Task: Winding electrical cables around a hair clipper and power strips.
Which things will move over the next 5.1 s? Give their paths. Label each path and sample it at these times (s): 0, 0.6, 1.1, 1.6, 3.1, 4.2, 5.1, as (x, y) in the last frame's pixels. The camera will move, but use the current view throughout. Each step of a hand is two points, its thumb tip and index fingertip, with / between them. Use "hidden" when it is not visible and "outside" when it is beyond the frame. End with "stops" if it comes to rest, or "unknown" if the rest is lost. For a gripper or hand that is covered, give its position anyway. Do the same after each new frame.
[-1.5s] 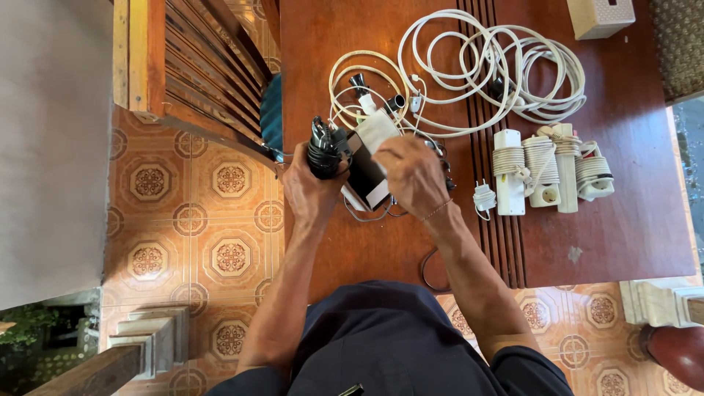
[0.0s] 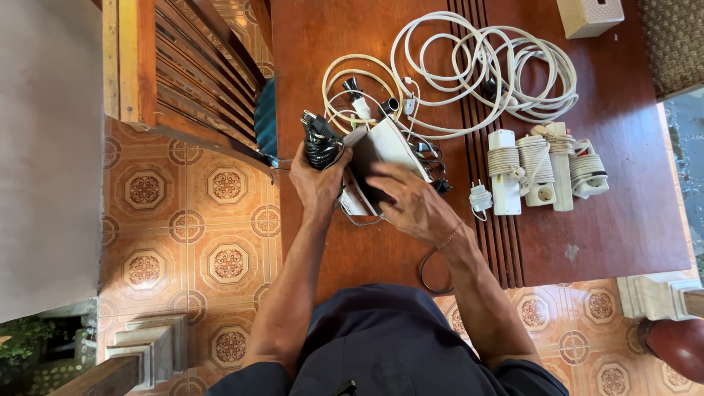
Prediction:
black hair clipper with wound cord: (322, 144) (298, 129) (317, 132) (344, 141) (377, 146) hidden hidden
small cardboard clipper box: (380, 165) (381, 161) (383, 160) (380, 158) (365, 173) (391, 158) (387, 159)
left hand: (349, 149)/(330, 143) (345, 145)/(315, 128) (344, 137)/(311, 112) (358, 164)/(332, 122) (339, 158)/(335, 140) (376, 171)/(372, 150) (369, 179)/(363, 163)
right hand: (388, 205)/(373, 181) (376, 186)/(359, 139) (369, 189)/(361, 139) (352, 184)/(353, 142) (394, 181)/(391, 149) (403, 187)/(410, 171) (391, 179)/(400, 175)

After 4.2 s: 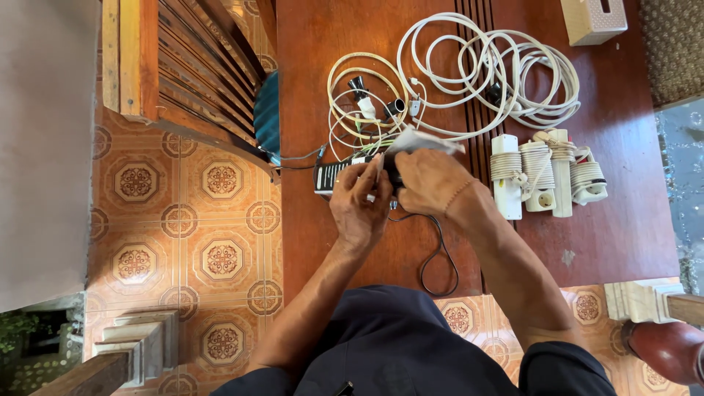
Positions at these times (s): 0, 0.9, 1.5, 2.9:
left hand: (383, 175)/(379, 154) (374, 182)/(368, 166) (376, 184)/(373, 164) (382, 187)/(372, 158)
right hand: (408, 191)/(415, 175) (395, 183)/(404, 178) (385, 179)/(400, 177) (395, 192)/(403, 170)

